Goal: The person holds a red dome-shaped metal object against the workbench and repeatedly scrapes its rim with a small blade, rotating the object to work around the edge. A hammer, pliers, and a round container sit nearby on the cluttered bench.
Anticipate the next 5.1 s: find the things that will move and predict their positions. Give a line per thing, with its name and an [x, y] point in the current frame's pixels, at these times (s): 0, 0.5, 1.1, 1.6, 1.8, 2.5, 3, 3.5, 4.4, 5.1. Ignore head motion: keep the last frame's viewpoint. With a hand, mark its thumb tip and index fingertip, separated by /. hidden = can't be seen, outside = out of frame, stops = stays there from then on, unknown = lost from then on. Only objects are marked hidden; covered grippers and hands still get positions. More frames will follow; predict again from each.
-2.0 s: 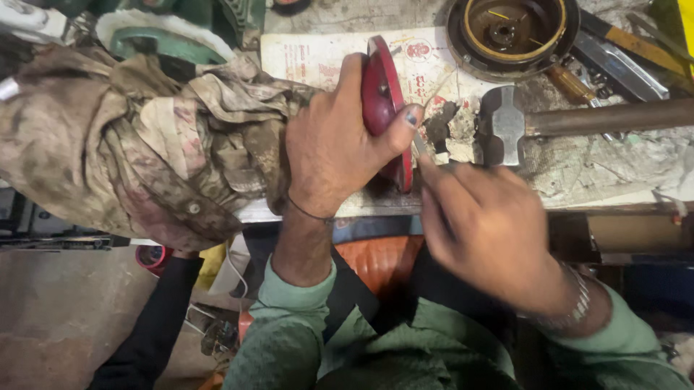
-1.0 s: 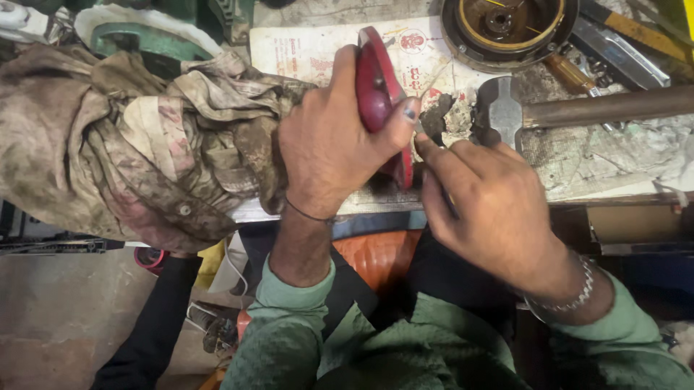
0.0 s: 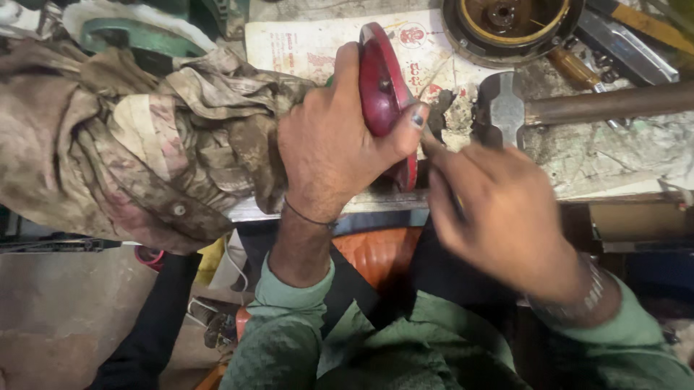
small scraping knife with yellow handle: [428, 134] [416, 122] [414, 132] [422, 129] [420, 121] [424, 117] [422, 114] [427, 122] [422, 122] [435, 123]
left hand: [426, 110]/[346, 40] [424, 142]/[351, 29] [418, 105]/[353, 47] [418, 109]/[347, 38] [424, 136]/[357, 48] [416, 125]/[350, 35] [419, 122]/[350, 34] [422, 124]/[350, 33] [425, 125]/[352, 40] [429, 130]/[359, 40]
right hand: [436, 182]/[430, 155] [423, 171]/[425, 156] [428, 181]/[419, 152] [426, 175]/[424, 144] [425, 168]/[430, 158] [433, 169]/[426, 131] [432, 166]/[426, 126] [431, 165]/[429, 134] [433, 170]/[427, 141] [435, 166]/[447, 159]

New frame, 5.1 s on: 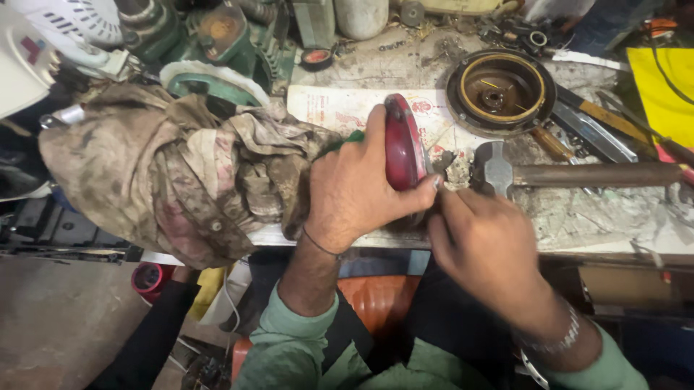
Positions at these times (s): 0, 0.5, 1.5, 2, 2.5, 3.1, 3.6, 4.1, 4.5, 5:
right hand: [435, 218]/[446, 211] [440, 211]/[446, 199] [438, 223]/[434, 188] [432, 211]/[435, 195] [436, 215]/[433, 187] [437, 216]/[433, 187] [444, 211]/[442, 186] [429, 221]/[430, 193] [426, 212]/[434, 196] [429, 208]/[431, 185]

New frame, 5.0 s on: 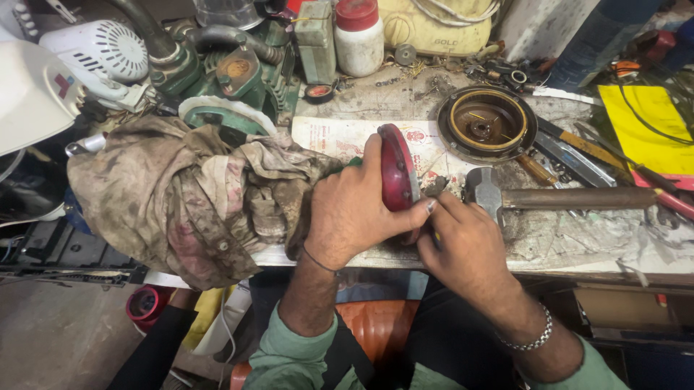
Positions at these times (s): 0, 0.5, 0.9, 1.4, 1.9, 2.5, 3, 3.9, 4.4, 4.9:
left hand: [430, 208]/[372, 133] [432, 210]/[375, 133] [432, 207]/[372, 132] [428, 206]/[372, 136] [431, 208]/[372, 132] [428, 204]/[372, 136] [429, 206]/[373, 133] [429, 206]/[373, 132] [429, 227]/[371, 132] [422, 211]/[375, 150]
right hand: [426, 233]/[427, 210] [429, 238]/[433, 219] [429, 239]/[436, 197] [429, 236]/[441, 223] [430, 234]/[440, 224] [428, 233]/[438, 223] [432, 235]/[438, 228] [428, 235]/[438, 226] [425, 233]/[423, 203] [430, 239]/[435, 226]

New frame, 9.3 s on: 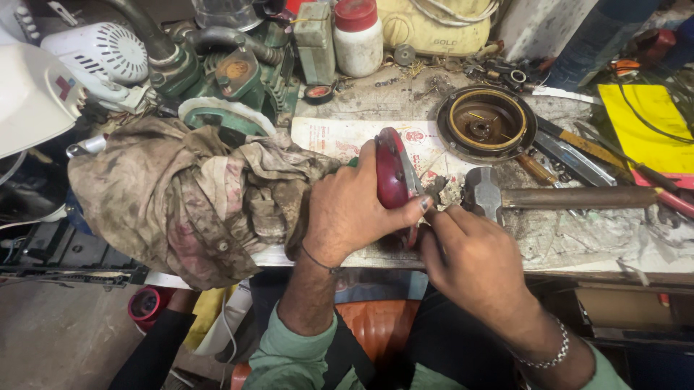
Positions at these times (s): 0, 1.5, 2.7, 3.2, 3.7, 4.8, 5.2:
left hand: [427, 206]/[369, 149] [423, 200]/[366, 149] [421, 201]/[366, 152] [432, 231]/[369, 135] [423, 203]/[372, 138] [422, 198]/[367, 144] [422, 195]/[369, 149]
right hand: [427, 238]/[438, 232] [426, 236]/[434, 226] [425, 238]/[435, 227] [427, 240]/[424, 210] [425, 234]/[437, 225] [433, 236]/[433, 214] [433, 236]/[435, 215]

